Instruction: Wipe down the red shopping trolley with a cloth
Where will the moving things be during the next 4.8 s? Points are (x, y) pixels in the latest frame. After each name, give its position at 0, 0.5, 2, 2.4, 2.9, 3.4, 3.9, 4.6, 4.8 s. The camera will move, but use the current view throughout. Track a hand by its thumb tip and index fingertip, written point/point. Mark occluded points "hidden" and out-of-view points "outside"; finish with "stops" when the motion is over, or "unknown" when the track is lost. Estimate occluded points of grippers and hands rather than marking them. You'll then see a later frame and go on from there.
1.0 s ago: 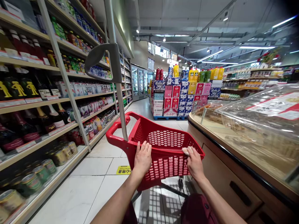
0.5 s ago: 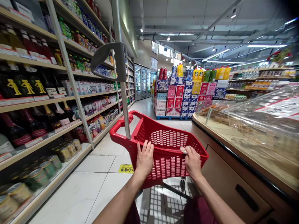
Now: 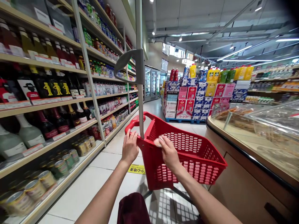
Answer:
red shopping trolley: (175, 152) (176, 153) (174, 146) (173, 145) (172, 147) (172, 147) (167, 141) (172, 149) (173, 149)
crumpled off-white cloth: (158, 142) (155, 168) (191, 153) (198, 155) (213, 165) (218, 174) (187, 148) (204, 156) (203, 156)
left hand: (133, 144)/(139, 133) (132, 145)/(139, 134) (169, 157)/(172, 146) (174, 159)/(178, 147) (173, 161)/(177, 149) (174, 161)/(177, 149) (176, 159)/(178, 146) (168, 161)/(169, 147) (168, 163)/(170, 148)
right hand: (165, 147)/(160, 140) (153, 171)/(147, 169) (192, 164)/(186, 157) (200, 167)/(193, 160) (216, 175)/(209, 166) (221, 179)/(216, 171) (192, 149)/(187, 146) (209, 163)/(203, 153) (206, 162)/(199, 154)

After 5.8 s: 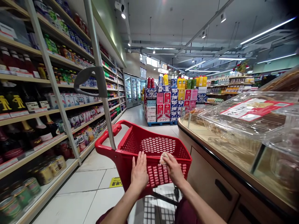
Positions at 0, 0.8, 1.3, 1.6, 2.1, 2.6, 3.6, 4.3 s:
red shopping trolley: (147, 156) (149, 156) (149, 158) (148, 160) (145, 162) (146, 164) (147, 161) (148, 156)
crumpled off-white cloth: (164, 159) (160, 157) (150, 155) (137, 155) (107, 115) (113, 114) (128, 172) (146, 169)
left hand: (145, 172)/(146, 155) (147, 171)/(148, 156) (137, 168)/(140, 155) (107, 164)/(111, 149) (107, 166)/(114, 151) (110, 166)/(116, 151) (107, 164)/(117, 152) (137, 160)/(142, 150)
right hand: (174, 162)/(168, 156) (167, 163)/(162, 156) (152, 162)/(150, 156) (138, 159)/(136, 153) (112, 127)/(105, 122) (116, 128)/(109, 124) (129, 174)/(125, 172) (148, 170)/(143, 165)

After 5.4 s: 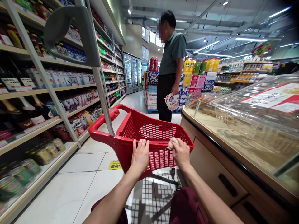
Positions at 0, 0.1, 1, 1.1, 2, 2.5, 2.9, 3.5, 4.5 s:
red shopping trolley: (146, 142) (145, 142) (146, 162) (148, 164) (142, 169) (135, 176) (141, 172) (142, 168) (145, 159)
crumpled off-white cloth: (172, 144) (184, 144) (181, 162) (193, 166) (151, 170) (156, 174) (147, 169) (123, 147) (150, 157)
left hand: (146, 151)/(149, 142) (146, 151)/(149, 142) (141, 173)/(145, 160) (141, 174)/(146, 163) (119, 177)/(123, 172) (112, 181)/(119, 176) (121, 172)/(125, 170) (121, 169)/(125, 166) (129, 157)/(132, 155)
right hand: (175, 147)/(172, 141) (183, 147)/(180, 141) (184, 169)/(178, 160) (193, 171)/(187, 163) (156, 177)/(151, 169) (158, 181)/(150, 173) (151, 178)/(144, 169) (128, 156)/(119, 149) (159, 164)/(154, 156)

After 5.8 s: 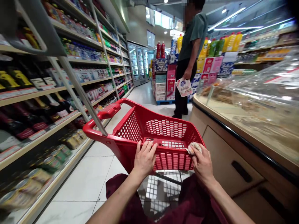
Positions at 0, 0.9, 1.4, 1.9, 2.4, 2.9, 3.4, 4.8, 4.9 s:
red shopping trolley: (150, 142) (100, 156) (35, 209) (46, 202) (117, 153) (136, 143) (152, 134) (162, 126) (162, 126)
crumpled off-white cloth: (194, 149) (139, 139) (93, 170) (91, 172) (144, 146) hidden hidden (210, 131) (201, 130)
left hand: (156, 154)/(158, 144) (79, 180)/(83, 163) outside outside/(46, 202) (111, 164)/(113, 157) unknown
right hand: (195, 155)/(190, 146) (137, 145)/(135, 142) (92, 179)/(83, 178) (99, 174)/(89, 173) (148, 150)/(143, 146) outside/(297, 100) unknown

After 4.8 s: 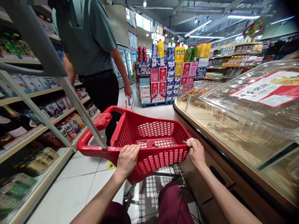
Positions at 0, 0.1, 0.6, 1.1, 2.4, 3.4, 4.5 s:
red shopping trolley: (143, 144) (142, 144) (143, 143) (141, 141) (140, 140) (138, 143) (136, 140)
crumpled off-white cloth: (189, 143) (181, 143) (159, 144) (180, 140) (160, 151) (136, 164) (137, 140)
left hand: (136, 151)/(140, 147) (137, 152)/(141, 147) (137, 154)/(141, 147) (138, 148)/(139, 143) (138, 155)/(140, 142) (120, 157)/(123, 143) (124, 152)/(127, 140)
right hand: (184, 149)/(179, 141) (182, 149)/(176, 141) (168, 151)/(163, 143) (178, 146)/(173, 139) (162, 158)/(159, 155) (136, 161)/(133, 160) (144, 146)/(138, 140)

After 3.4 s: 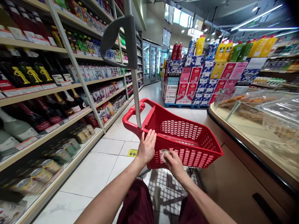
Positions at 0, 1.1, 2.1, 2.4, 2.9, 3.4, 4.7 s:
red shopping trolley: (171, 137) (169, 133) (171, 136) (172, 137) (172, 137) (175, 136) (171, 130)
crumpled off-white cloth: (165, 156) (167, 134) (165, 128) (134, 87) (147, 137) (150, 144) (191, 134)
left hand: (153, 145)/(157, 133) (156, 142)/(160, 131) (146, 138)/(150, 127) (131, 131)/(136, 123) (133, 134)/(139, 125) (138, 136)/(143, 126) (172, 133)/(176, 132)
right hand: (166, 153)/(162, 151) (174, 141)/(169, 134) (168, 131)/(162, 124) (138, 98)/(130, 91) (148, 143)/(144, 140) (155, 144)/(149, 139) (196, 140)/(189, 134)

